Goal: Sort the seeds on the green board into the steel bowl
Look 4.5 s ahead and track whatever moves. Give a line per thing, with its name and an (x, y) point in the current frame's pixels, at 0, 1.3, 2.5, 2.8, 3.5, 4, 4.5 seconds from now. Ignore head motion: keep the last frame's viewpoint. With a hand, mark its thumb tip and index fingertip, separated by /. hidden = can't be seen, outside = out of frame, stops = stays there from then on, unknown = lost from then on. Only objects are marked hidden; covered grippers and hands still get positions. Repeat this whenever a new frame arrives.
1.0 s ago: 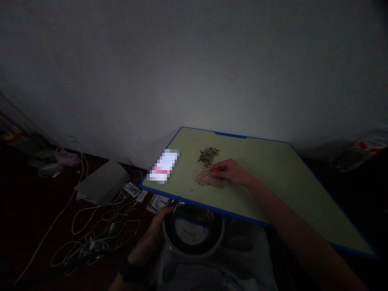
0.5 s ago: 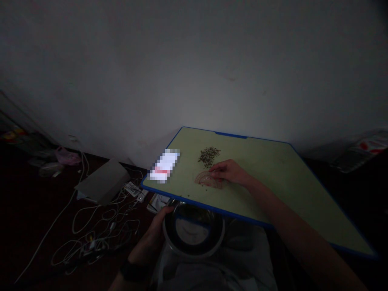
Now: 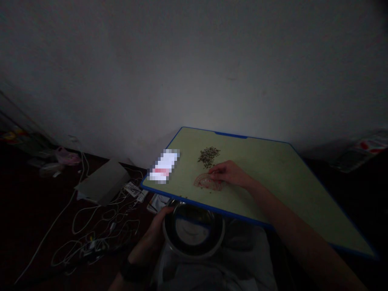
clear pink plastic protractor: (208, 182) (208, 181) (207, 183) (207, 183) (222, 196) (207, 194) (194, 195)
right hand: (211, 178)/(208, 176) (211, 177)/(208, 175) (209, 178)/(206, 176) (210, 179)/(206, 176) (228, 190)/(225, 188) (213, 191)/(210, 189) (199, 189)/(195, 187)

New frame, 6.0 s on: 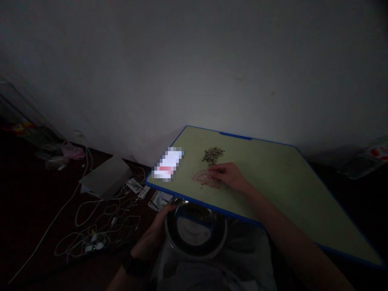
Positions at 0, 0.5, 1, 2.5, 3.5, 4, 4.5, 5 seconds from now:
clear pink plastic protractor: (207, 179) (204, 179) (205, 180) (206, 186) (233, 181) (205, 170) (220, 158) (215, 157)
left hand: (177, 206)/(180, 211) (176, 215)/(177, 208) (175, 208)/(180, 205) unknown
right hand: (211, 173)/(208, 172) (209, 175)/(206, 173) (209, 175)/(205, 174) (212, 183)/(211, 180) (240, 177)/(237, 174) (210, 167)/(208, 166) (222, 154)/(220, 152) (220, 153)/(216, 150)

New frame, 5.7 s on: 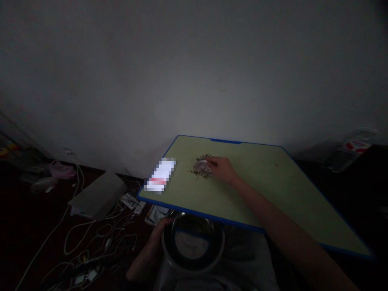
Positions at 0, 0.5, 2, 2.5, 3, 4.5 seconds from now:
right hand: (207, 163)/(204, 160) (208, 165)/(205, 164) (206, 166)/(203, 163) (206, 166)/(201, 164) (207, 167)/(202, 165) (203, 170)/(198, 168)

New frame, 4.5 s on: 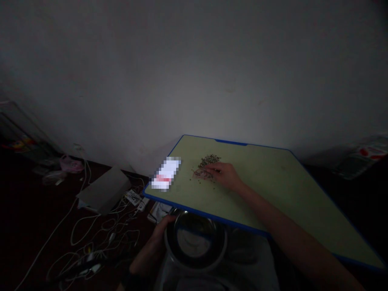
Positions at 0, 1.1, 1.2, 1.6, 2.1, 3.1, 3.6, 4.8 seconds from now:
clear pink plastic protractor: (204, 172) (199, 176) (199, 176) (199, 178) (187, 182) (199, 187) (229, 177) (215, 187)
left hand: (177, 217)/(181, 220) (177, 218)/(180, 220) (177, 220)/(179, 221) (177, 222)/(180, 220) (178, 223)/(179, 220) (176, 231)/(179, 219) (176, 227)/(179, 220) (178, 217)/(182, 221)
right hand: (208, 170)/(203, 168) (204, 174)/(199, 171) (204, 175)/(199, 172) (205, 175)/(200, 173) (190, 178)/(186, 179) (211, 180)/(201, 182) (232, 172)/(229, 173) (218, 183)/(218, 185)

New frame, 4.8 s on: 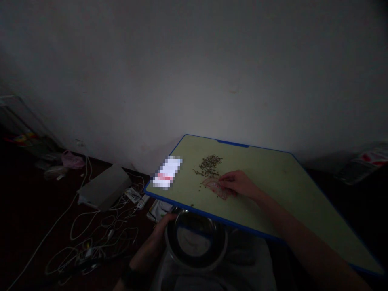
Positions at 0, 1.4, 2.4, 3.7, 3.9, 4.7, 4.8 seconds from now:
clear pink plastic protractor: (216, 188) (207, 194) (228, 191) (204, 196) (200, 200) (201, 201) (195, 196)
round steel bowl: (196, 239) (196, 240) (208, 249) (191, 241) (188, 239) stops
left hand: (178, 215)/(182, 220) (175, 222)/(179, 218) (188, 221)/(193, 227) (172, 221)/(176, 221) (169, 215)/(174, 218) (169, 222)/(172, 218) (168, 221)/(171, 217)
right hand: (219, 183)/(219, 185) (211, 190)/(209, 191) (233, 190)/(230, 189) (209, 193)/(207, 193) (206, 196)/(204, 195) (203, 194)/(199, 194) (201, 191)/(197, 190)

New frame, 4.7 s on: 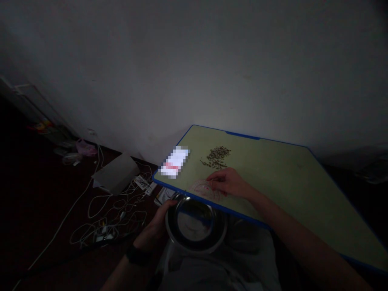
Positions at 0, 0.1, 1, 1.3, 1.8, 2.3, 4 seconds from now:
clear pink plastic protractor: (207, 191) (201, 186) (203, 179) (198, 190) (221, 161) (223, 162) (215, 167)
round steel bowl: (196, 225) (195, 223) (192, 220) (192, 221) (195, 224) (204, 230) (202, 228)
left hand: (176, 209)/(179, 205) (175, 207)/(178, 204) (174, 206)/(176, 203) (172, 205)/(175, 203) (176, 202)/(179, 205) (185, 205)/(188, 209) (184, 204)/(188, 208)
right hand: (210, 184)/(205, 184) (208, 181)/(203, 180) (209, 175)/(203, 173) (204, 183)/(198, 182) (227, 158)/(223, 157) (226, 161)/(223, 161) (221, 161)/(218, 164)

